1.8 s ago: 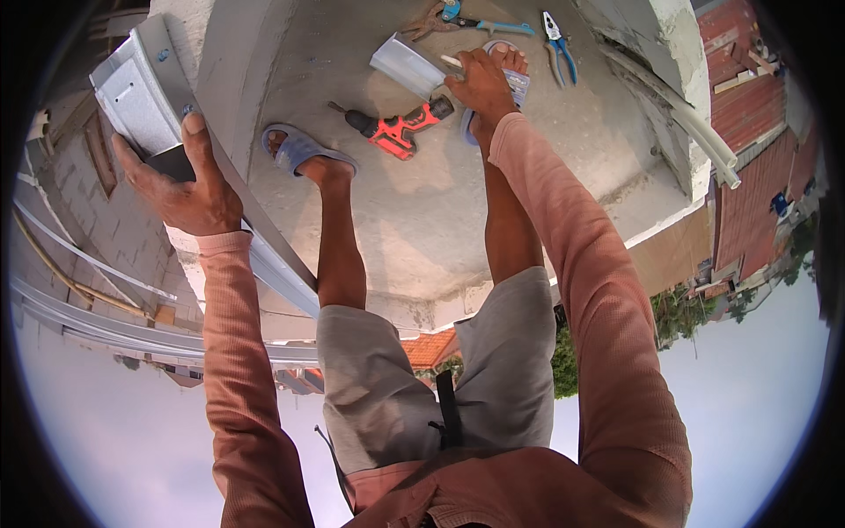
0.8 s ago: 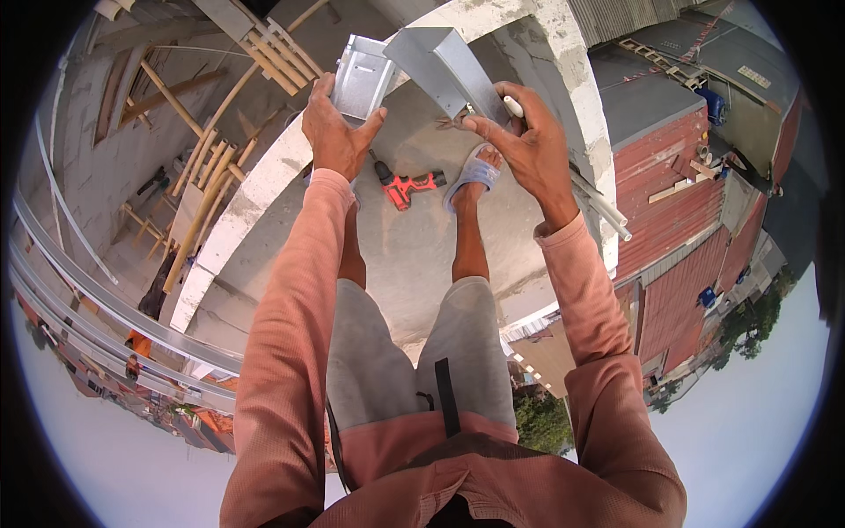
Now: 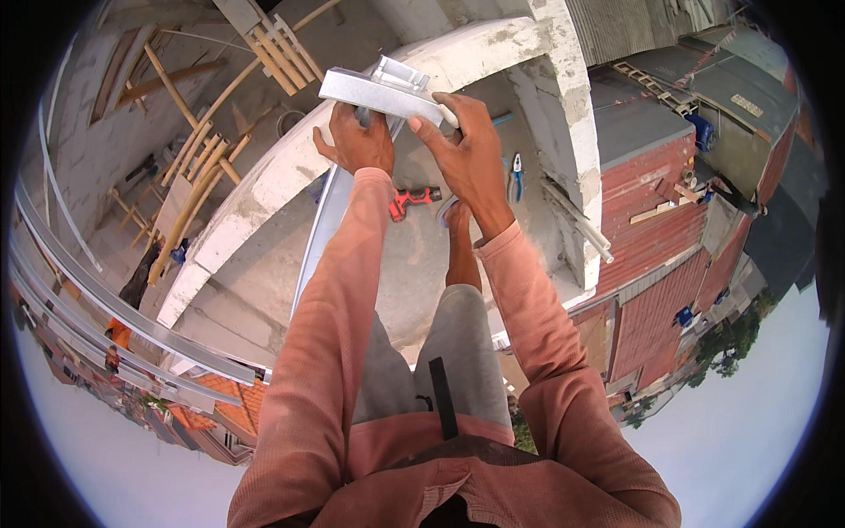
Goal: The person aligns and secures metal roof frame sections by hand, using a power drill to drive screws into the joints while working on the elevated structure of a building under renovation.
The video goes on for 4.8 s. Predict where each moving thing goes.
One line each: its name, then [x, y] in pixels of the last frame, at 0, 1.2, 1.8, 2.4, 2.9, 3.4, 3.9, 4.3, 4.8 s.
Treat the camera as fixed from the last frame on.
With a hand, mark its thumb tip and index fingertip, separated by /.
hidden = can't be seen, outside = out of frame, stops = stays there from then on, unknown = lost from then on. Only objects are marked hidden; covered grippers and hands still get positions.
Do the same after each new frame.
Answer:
short metal channel piece: [380, 98] [363, 83] [351, 84] [356, 84] [364, 81] [366, 81] [364, 91] hidden hidden
long metal roof frame channel: [330, 218] [378, 156] [366, 169] [369, 170] [374, 167] [378, 157] [386, 144] [398, 110] [386, 126]
black marker with white cap: [446, 115] [452, 120] [430, 119] [433, 117] [438, 115] [442, 115] [482, 121] [464, 86] hidden
left hand: [379, 102]/[358, 94] [372, 92]/[354, 83] [362, 97]/[355, 91] [371, 95]/[352, 87] [372, 91]/[356, 87] [377, 93]/[355, 86] [378, 94]/[350, 85] [380, 76]/[355, 69] [365, 68]/[337, 62]
right hand: [415, 125]/[437, 93] [422, 103]/[436, 96] [411, 102]/[403, 113] [415, 100]/[408, 110] [419, 98]/[409, 109] [420, 97]/[409, 119] [452, 108]/[447, 101] [438, 87]/[440, 81] [425, 78]/[431, 70]

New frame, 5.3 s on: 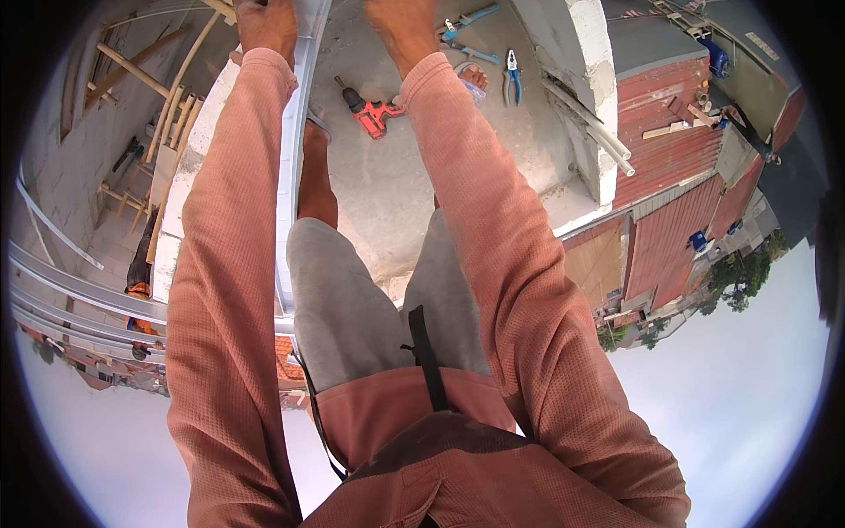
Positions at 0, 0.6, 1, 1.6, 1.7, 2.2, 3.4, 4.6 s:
short metal channel piece: hidden outside outside outside outside outside hidden [258, 6]
long metal roof frame channel: [298, 112] [291, 98] [306, 67] [306, 75] [308, 78] [318, 39] [319, 33] [307, 64]
black marker with white cap: hidden outside outside outside outside outside hidden [403, 51]
left hand: outside outside outside outside/[266, 4] outside/[273, 7] outside outside outside/[272, 13]
right hand: outside outside outside outside outside outside outside [385, 36]/[385, 33]

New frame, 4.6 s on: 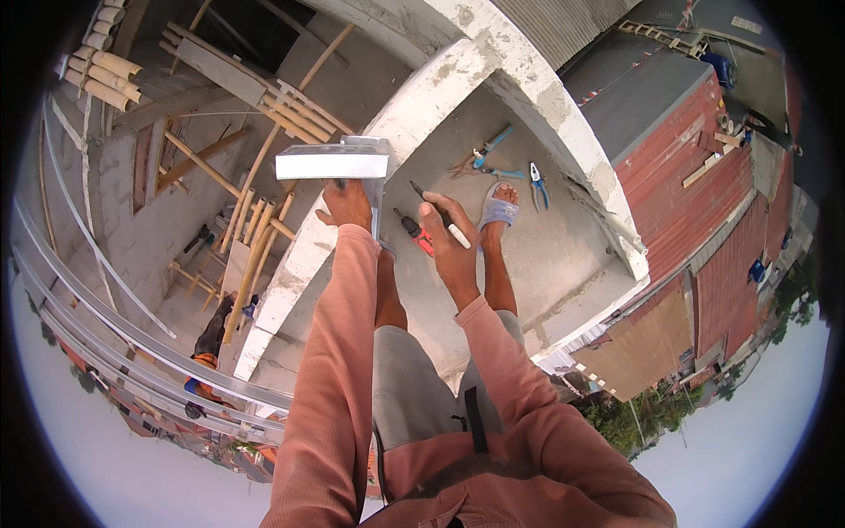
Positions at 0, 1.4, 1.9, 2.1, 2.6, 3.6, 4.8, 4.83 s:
short metal channel piece: [331, 162] [332, 160] [348, 154] [339, 147] [360, 140] [405, 129] hidden hidden
long metal roof frame channel: [376, 211] [377, 212] [385, 192] [379, 186] [384, 168] [354, 287] [351, 259] [352, 259]
black marker with white cap: [441, 215] [402, 154] [411, 150] [457, 183] [417, 197] [362, 198] [399, 158] [402, 157]
left hand: [353, 160]/[343, 165] [355, 160]/[345, 164] [364, 155]/[353, 155] [359, 152]/[344, 152] [355, 144]/[336, 145] [366, 150]/[353, 148] [363, 141]/[345, 147] [363, 141]/[345, 147]
right hand: [427, 208]/[428, 200] [396, 158]/[389, 139] [402, 152]/[398, 132] [434, 160]/[439, 140] [399, 194]/[402, 177] [347, 202]/[347, 176] [376, 167]/[376, 130] [378, 168]/[376, 129]

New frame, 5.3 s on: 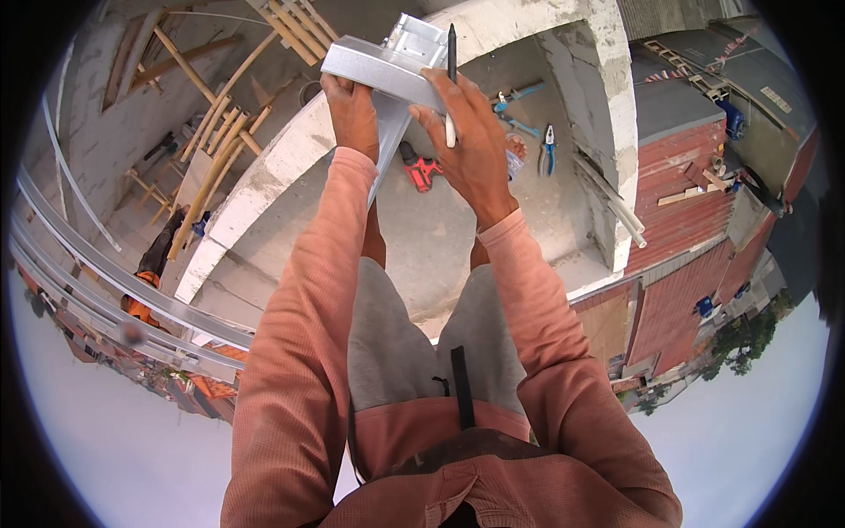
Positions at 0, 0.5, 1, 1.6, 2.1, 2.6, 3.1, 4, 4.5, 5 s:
short metal channel piece: [383, 73] [378, 75] [382, 78] [387, 73] [385, 70] [385, 70] [381, 70] [390, 59] [354, 54] [325, 41]
long metal roof frame channel: [389, 139] [391, 133] [395, 130] [402, 123] [401, 122] [402, 122] [397, 126] [380, 133] [358, 176] [357, 168]
black marker with white cap: [452, 84] [547, 132] [461, 20] [445, 33] [448, 31] [490, 21] [501, 62] [495, 132] [484, 109] [484, 109]
left hand: [364, 65]/[351, 53] [379, 73]/[364, 58] [368, 70]/[363, 60] [372, 63]/[371, 57] [371, 63]/[370, 56] [372, 61]/[368, 56] [369, 62]/[366, 58] [367, 57]/[357, 63] [370, 55]/[347, 50] [373, 52]/[353, 42]
right hand: [414, 113]/[429, 74] [527, 104]/[536, 81] [428, 31]/[425, 9] [416, 47]/[408, 34] [413, 48]/[407, 27] [444, 29]/[443, 5] [465, 68]/[462, 56] [476, 145]/[490, 144] [406, 94]/[426, 50] [501, 163]/[507, 157]

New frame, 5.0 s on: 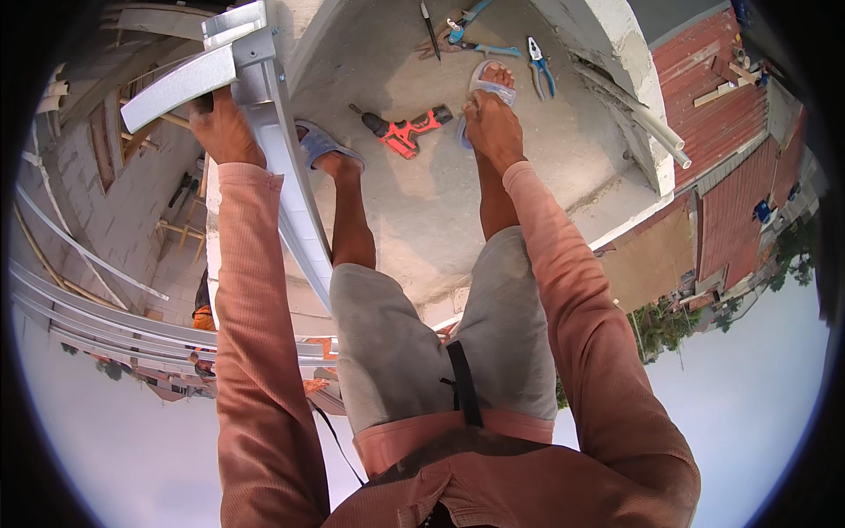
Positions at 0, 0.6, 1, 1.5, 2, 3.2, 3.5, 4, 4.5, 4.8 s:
short metal channel piece: [178, 87] [214, 84] [223, 92] [224, 92] [186, 90] [376, 69] stops
long metal roof frame channel: [288, 178] [272, 169] stops
red and black cordless drill: [399, 133] [399, 133] [399, 133] [399, 133] [399, 133] [399, 133] [363, 116] [353, 152] [355, 209] [358, 205]
left hand: [223, 66]/[214, 64] [214, 99]/[199, 66] [216, 108]/[212, 63] [212, 109]/[212, 62] [160, 115]/[169, 93] [410, 120]/[418, 121] [356, 153]/[358, 149] [345, 167]/[349, 165] [356, 133]/[367, 158] [361, 136]/[371, 163]
right hand: [471, 100]/[478, 91] [348, 74]/[341, 65] [339, 96]/[346, 92] [349, 110]/[355, 100] [405, 98]/[408, 99] [417, 136]/[417, 124] [396, 145]/[388, 125] [431, 158]/[412, 136] [441, 235]/[419, 196] [433, 220]/[414, 175]

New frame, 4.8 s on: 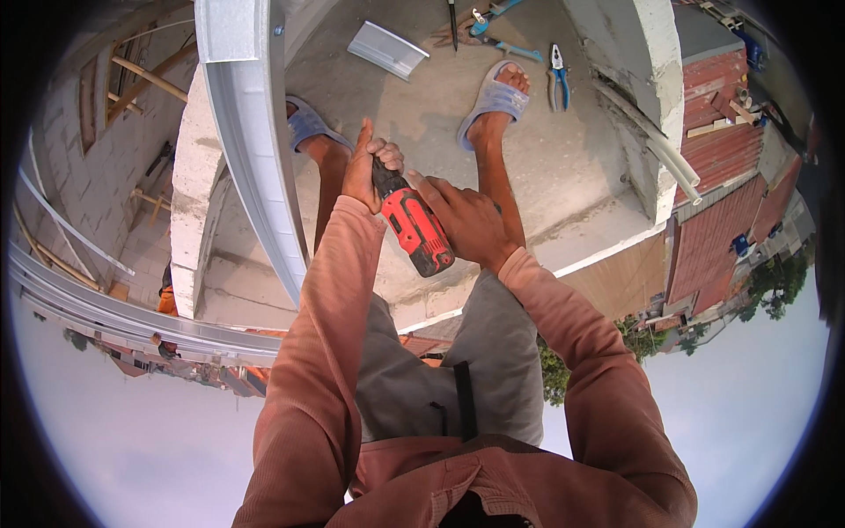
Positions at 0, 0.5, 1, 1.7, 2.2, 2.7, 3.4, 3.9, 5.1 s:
short metal channel piece: [388, 50] [388, 50] [388, 50] [388, 50] [388, 50] [388, 50] [387, 51] [395, 77] outside
long metal roof frame channel: [252, 145] [252, 145] [252, 145] [252, 145] [252, 145] [252, 145] [252, 145] [252, 145] [280, 128]
red and black cordless drill: [415, 224] [410, 240] [432, 236] [509, 224] [475, 253] [477, 259] [550, 228] [618, 280] [314, 158]
small metal screws: hidden hidden hidden [421, 118] [410, 136] [369, 121] hidden hidden hidden
left hand: [361, 119]/[367, 152] [373, 143]/[383, 166] [370, 166]/[393, 168] [405, 112]/[416, 94] [404, 118]/[419, 106] [337, 105]/[389, 82] [391, 23]/[337, 64] [385, 52]/[321, 58] outside
right hand: [429, 225]/[417, 172] [427, 238]/[406, 193] [453, 241]/[431, 193] [483, 244]/[500, 177] [488, 249]/[484, 189] [463, 251]/[476, 185] [503, 249]/[518, 223] [553, 282]/[561, 260] [330, 224]/[370, 203]

